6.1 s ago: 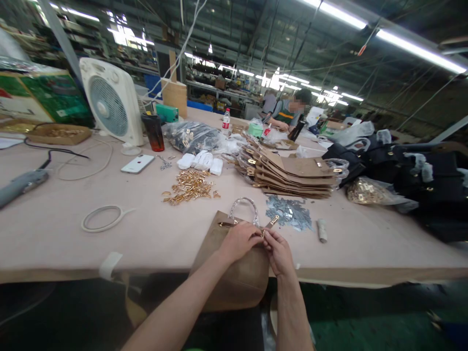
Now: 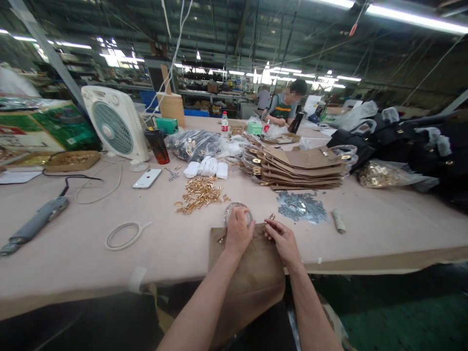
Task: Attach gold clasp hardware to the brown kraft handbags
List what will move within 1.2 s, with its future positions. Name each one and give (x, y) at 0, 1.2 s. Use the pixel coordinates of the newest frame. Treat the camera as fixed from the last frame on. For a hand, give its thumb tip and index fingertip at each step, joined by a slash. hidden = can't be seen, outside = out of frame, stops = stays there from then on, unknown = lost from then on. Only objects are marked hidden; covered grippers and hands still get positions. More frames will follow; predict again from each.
left hand: (253, 222)/(251, 213) (268, 229)/(263, 233)

